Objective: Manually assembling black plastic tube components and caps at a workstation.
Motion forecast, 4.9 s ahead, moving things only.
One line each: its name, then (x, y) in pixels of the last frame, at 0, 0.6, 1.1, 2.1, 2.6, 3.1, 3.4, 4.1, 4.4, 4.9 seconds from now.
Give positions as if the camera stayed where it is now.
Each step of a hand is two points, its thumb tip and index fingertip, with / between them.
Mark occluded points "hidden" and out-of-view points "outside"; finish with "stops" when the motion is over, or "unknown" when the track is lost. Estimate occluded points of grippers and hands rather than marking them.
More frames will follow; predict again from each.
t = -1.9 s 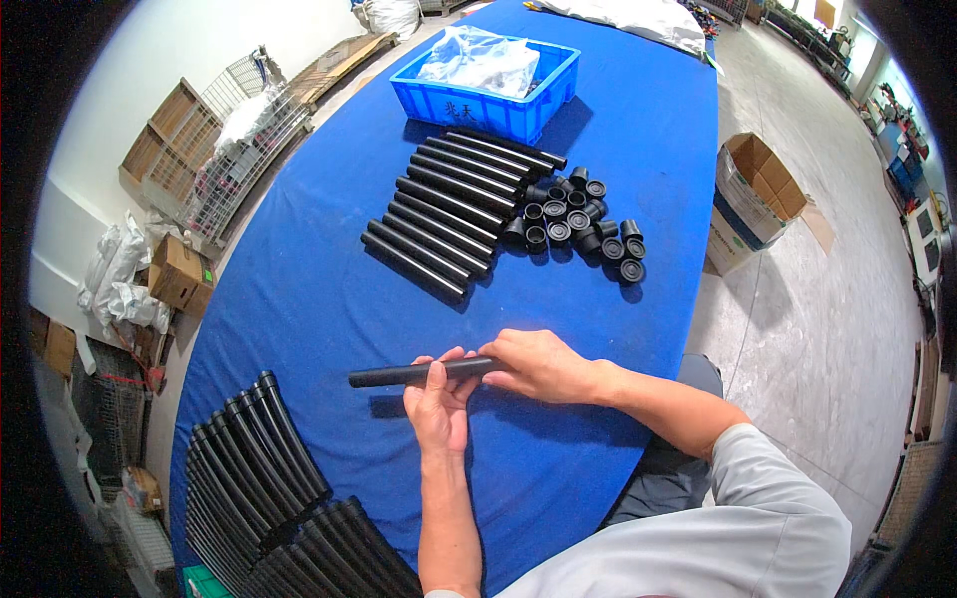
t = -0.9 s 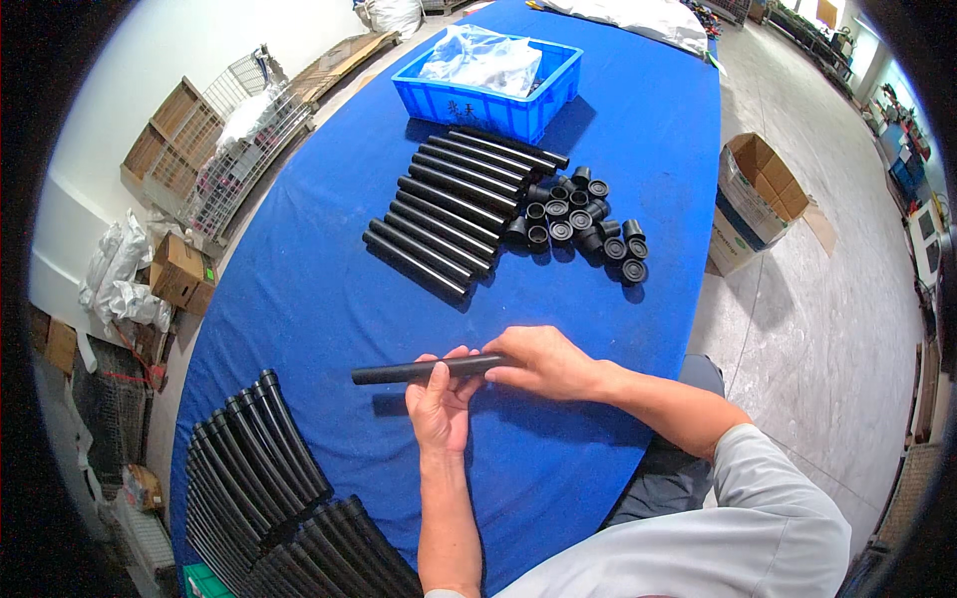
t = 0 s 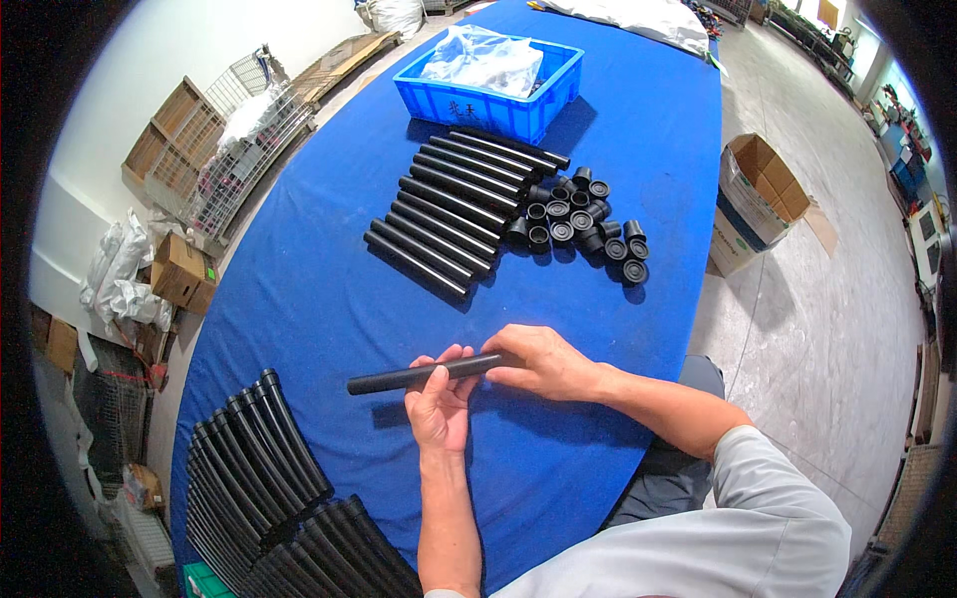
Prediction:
black plastic tube with end cap: (435, 372) (434, 373) (430, 373) (443, 404) (300, 414) (302, 415) stops
black plastic tube: (416, 263) (416, 263) (416, 263) (416, 263) (416, 263) (416, 263) (416, 263) (405, 270) (389, 301) (404, 371)
black plastic end cap: (538, 238) (538, 238) (538, 238) (538, 238) (538, 238) (538, 238) (538, 238) (529, 249) (533, 265) (540, 296)
left hand: (439, 371)/(430, 358) (436, 371)/(426, 357) (427, 373)/(417, 358) (435, 425)/(418, 407) (303, 408)/(292, 413) (311, 411)/(293, 417) (308, 397)/(282, 400) (410, 313)/(418, 267) (403, 297)/(373, 285) (414, 381)/(392, 364)
right hand: (485, 370)/(479, 344) (489, 374)/(489, 363) (490, 365)/(480, 352) (505, 375)/(475, 312) (490, 364)/(473, 305) (491, 371)/(478, 329) (507, 337)/(504, 303) (532, 269)/(532, 262) (526, 299)/(537, 298) (483, 357)/(481, 330)

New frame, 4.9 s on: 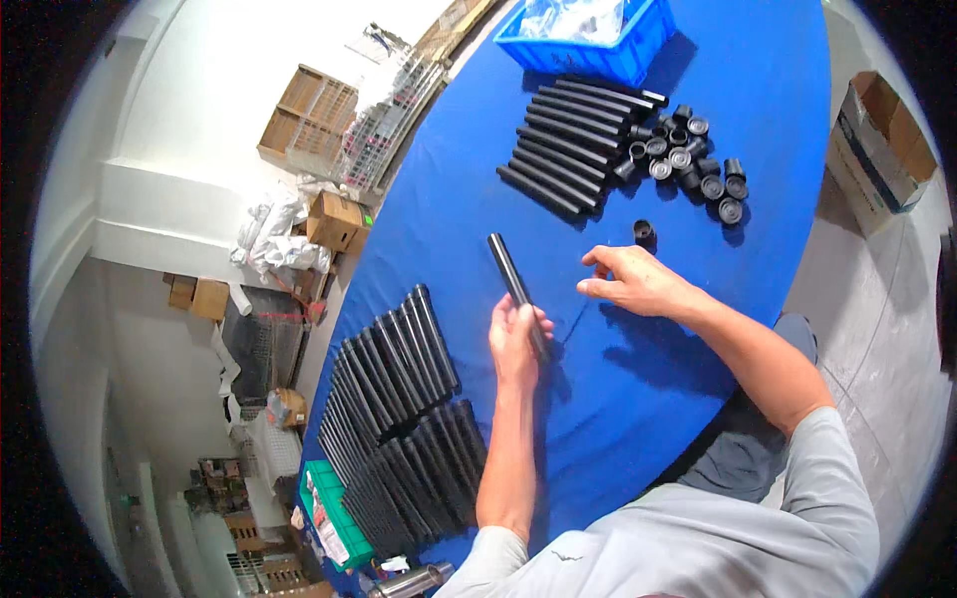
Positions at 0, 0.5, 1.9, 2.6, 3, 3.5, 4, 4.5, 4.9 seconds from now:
black plastic tube: (519, 296) (560, 417) (552, 433) (571, 433) (566, 438) (566, 435) (561, 396) (564, 429) (560, 432)
stainless steel cup: (441, 574) (441, 574) (441, 574) (446, 570) (442, 571) (408, 539) (471, 503) (441, 593) outside
left hand: (529, 305)/(515, 291) (565, 452)/(570, 420) (556, 457)/(549, 441) (461, 565)/(450, 583) (451, 557)/(444, 572) (425, 533)/(401, 538) (561, 485)/(465, 457) (586, 561)/(524, 568) (593, 574)/(515, 597)
right hand: (584, 287)/(588, 262) (581, 424)/(549, 411) (569, 415)/(570, 412) (583, 373)/(585, 370) (582, 376)/(582, 371) (581, 379)/(579, 376) (577, 386)/(576, 385) stops

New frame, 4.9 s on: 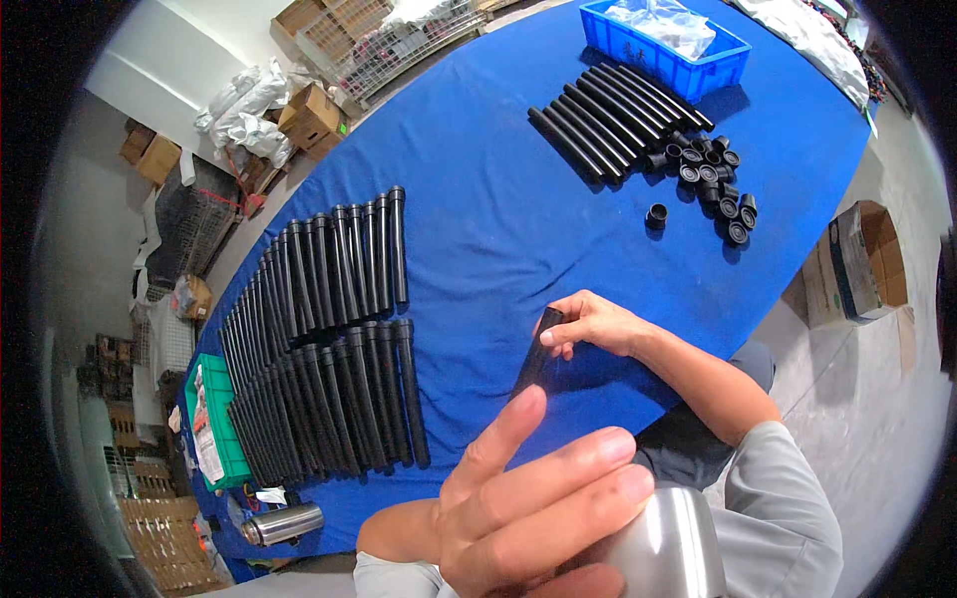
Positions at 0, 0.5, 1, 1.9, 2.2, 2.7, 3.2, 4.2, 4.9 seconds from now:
black plastic tube: (529, 375) (535, 364) (537, 353) (531, 378) (527, 379) (531, 376) (537, 365) (549, 324) (530, 375)
stainless steel cup: (652, 550) (644, 519) (627, 461) (628, 515) (643, 528) (624, 564) outside (585, 483) (631, 579)
left hand: (674, 502)/(661, 516) (632, 508)/(586, 490) (644, 478)/(578, 407) (623, 538)/(577, 494) (677, 561)/(576, 544) outside outside/(497, 560) (604, 445)/(524, 380) (604, 565)/(511, 563)

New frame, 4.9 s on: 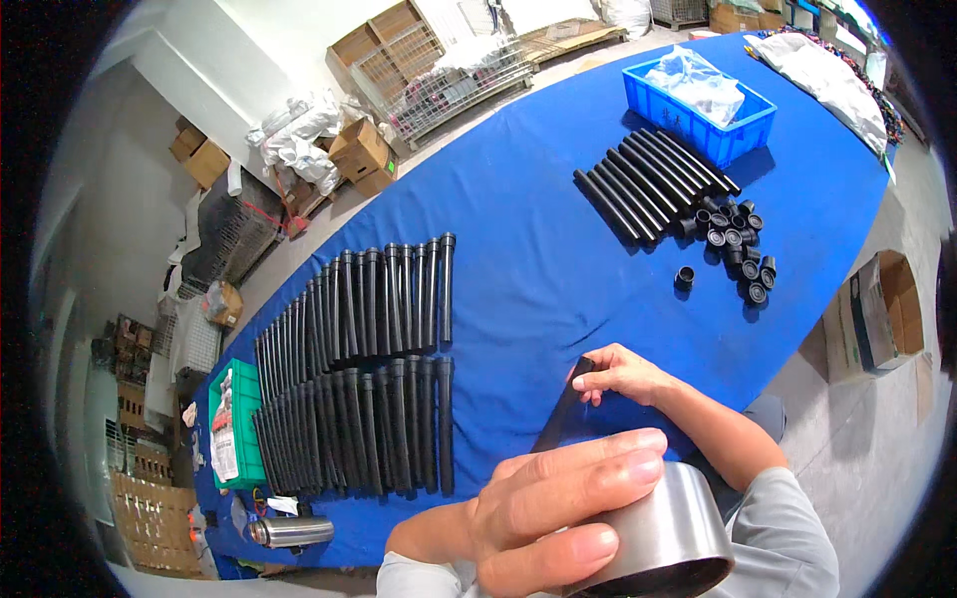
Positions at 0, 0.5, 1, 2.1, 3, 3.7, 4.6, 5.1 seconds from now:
black plastic tube: (558, 419) (567, 399) (578, 374) (580, 370) (580, 379) hidden (586, 368) (582, 367)
stainless steel cup: (650, 535) (644, 570) (634, 567) (574, 423) (581, 557) outside (591, 499) (600, 534)
left hand: (622, 563)/(554, 538) outside outside/(550, 593) (513, 436)/(535, 358) (483, 563)/(554, 470) outside/(573, 434) (536, 474)/(581, 396) (469, 579)/(597, 433)

